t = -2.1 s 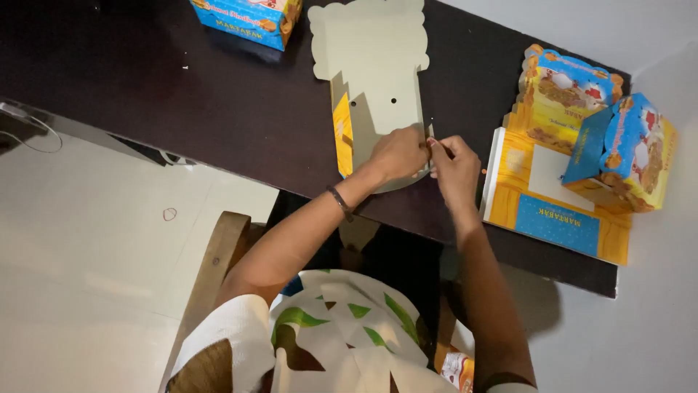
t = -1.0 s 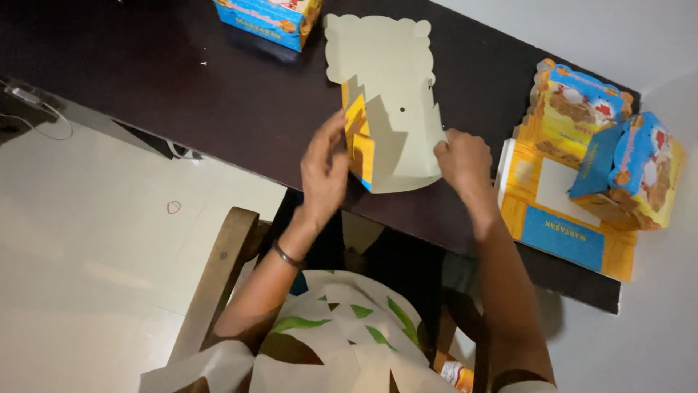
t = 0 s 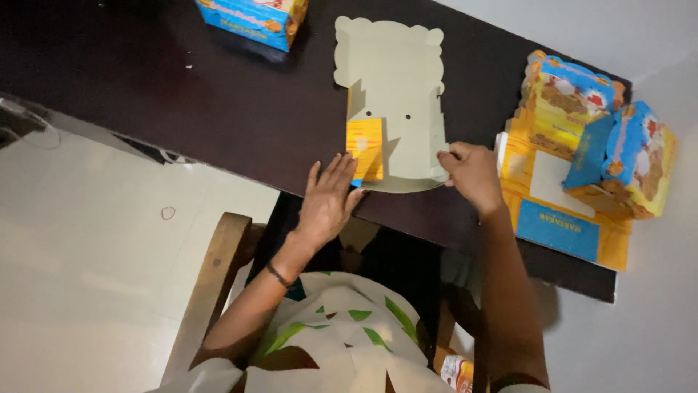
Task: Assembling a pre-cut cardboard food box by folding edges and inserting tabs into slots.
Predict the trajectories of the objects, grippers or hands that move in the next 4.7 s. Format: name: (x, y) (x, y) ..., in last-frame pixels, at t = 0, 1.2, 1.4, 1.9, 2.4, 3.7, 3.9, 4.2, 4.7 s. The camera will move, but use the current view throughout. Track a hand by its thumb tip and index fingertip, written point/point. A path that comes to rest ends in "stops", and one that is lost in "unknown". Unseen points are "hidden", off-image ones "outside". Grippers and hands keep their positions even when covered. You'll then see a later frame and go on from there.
left hand: (362, 191)/(356, 161) (404, 181)/(406, 151) (407, 179)/(413, 148) (419, 182)/(430, 164) (417, 182)/(429, 170) (400, 180)/(416, 172) (407, 176)/(415, 168) stops
right hand: (446, 157)/(442, 160) (434, 167)/(423, 162) (434, 173)/(423, 163) (430, 174)/(428, 155) (418, 179)/(426, 159) (410, 183)/(419, 161) stops

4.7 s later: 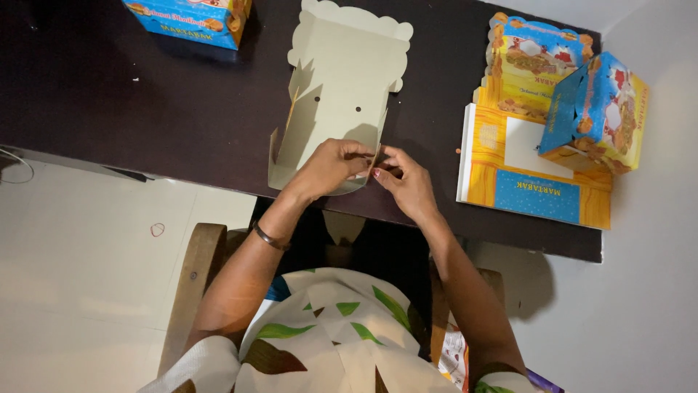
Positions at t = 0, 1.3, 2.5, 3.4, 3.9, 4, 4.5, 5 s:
left hand: (371, 163)/(378, 157) (353, 162)/(366, 138) (371, 159)/(371, 164) (356, 158)/(367, 151) (354, 158)/(361, 143) (356, 159)/(361, 143) stops
right hand: (375, 172)/(382, 148) (372, 174)/(378, 166) (379, 156)/(380, 143) (382, 147)/(375, 157) (374, 156)/(371, 162) (371, 157)/(370, 163) (371, 155)/(366, 161) (369, 155)/(366, 155)

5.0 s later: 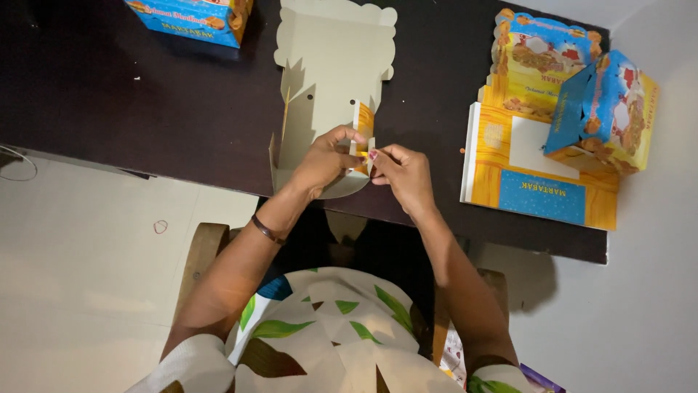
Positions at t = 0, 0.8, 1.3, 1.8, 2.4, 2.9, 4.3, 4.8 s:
left hand: (363, 162)/(365, 141) (371, 165)/(376, 141) (364, 166)/(371, 142) (372, 167)/(375, 143) (366, 166)/(372, 142) (367, 167)/(373, 144) (372, 167)/(381, 137) (367, 173)/(382, 147)
right hand: (372, 154)/(370, 155) (385, 158)/(381, 163) (383, 162)/(381, 167) (376, 156)/(376, 159) (377, 165)/(378, 140) (379, 160)/(379, 143) (381, 166)/(383, 174) (384, 168)/(382, 170)

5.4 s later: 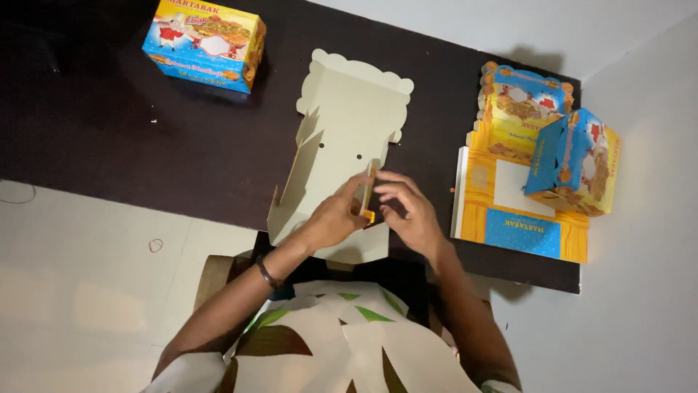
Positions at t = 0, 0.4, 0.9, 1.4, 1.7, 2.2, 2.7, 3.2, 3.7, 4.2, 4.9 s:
unfolded cardboard food box with cream interior: (341, 150) (342, 150) (353, 141) (394, 181) (392, 185) (397, 189) (400, 195) (406, 203) (404, 206) (406, 207) (410, 207)
left hand: (368, 222)/(372, 180) (355, 223)/(356, 192) (329, 243)/(332, 256) (323, 219)/(317, 212) (316, 204)/(303, 209) (310, 216)/(306, 210) (320, 215)/(311, 198) (327, 214)/(321, 202) (320, 194)/(325, 205) (301, 188)/(304, 187) (322, 202)/(318, 188)
right hand: (381, 209)/(375, 189) (369, 217)/(360, 203) (353, 199)/(362, 202) (337, 201)/(341, 201) (334, 202)/(336, 201) (329, 198)/(329, 195) (327, 194)/(329, 191) (325, 193)/(338, 194) (328, 193)/(340, 196) (330, 192)/(343, 195) (326, 191)/(337, 193)

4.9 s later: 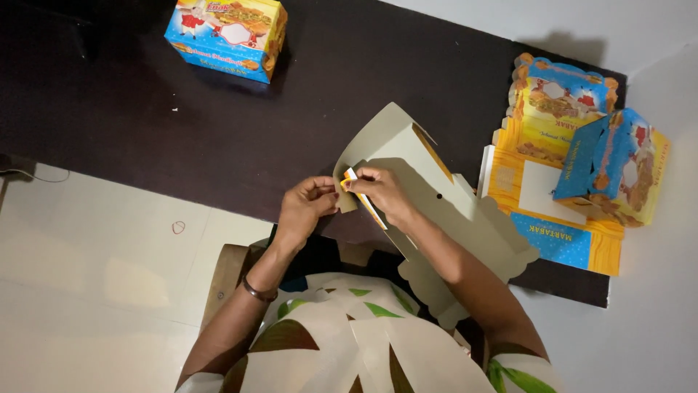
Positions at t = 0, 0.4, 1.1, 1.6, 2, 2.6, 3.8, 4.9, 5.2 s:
left hand: (338, 197)/(335, 182) (341, 197)/(336, 180) (342, 198)/(337, 183) (342, 200)/(336, 185) (345, 200)/(342, 190) (340, 199)/(342, 190) (335, 200)/(338, 192) (341, 200)/(342, 195) (344, 200)/(346, 199)

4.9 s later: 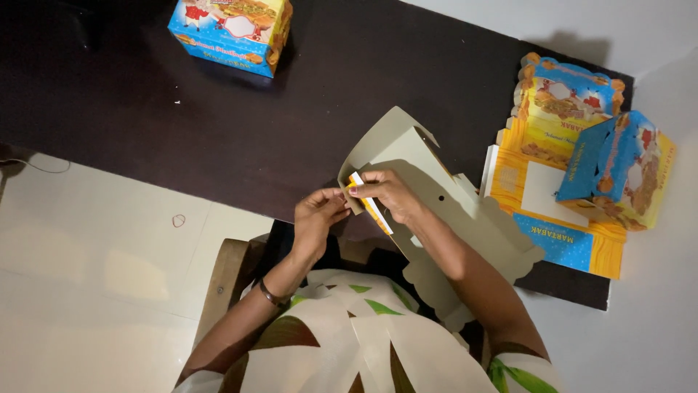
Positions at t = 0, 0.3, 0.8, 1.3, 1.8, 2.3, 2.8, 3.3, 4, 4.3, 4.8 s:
unfolded cardboard food box with cream interior: (431, 209) (432, 210) (433, 201) (432, 183) (434, 187) stops
left hand: (343, 197)/(344, 192) (346, 196)/(348, 196) (347, 186)/(350, 190) (345, 186)/(349, 188) (350, 185)/(352, 185) (354, 186)/(355, 186) (354, 186)/(356, 184) (353, 188)/(356, 186) (347, 184)/(348, 182) (343, 180)/(356, 167) (356, 172)/(357, 170)
right hand: (344, 194)/(359, 193) (346, 195)/(361, 196) (349, 204)/(357, 172) (355, 190)/(350, 171) (360, 180)/(358, 178) (358, 181)/(358, 179) (364, 177)/(365, 177) (360, 180)/(364, 178) (365, 178)/(368, 180) stops

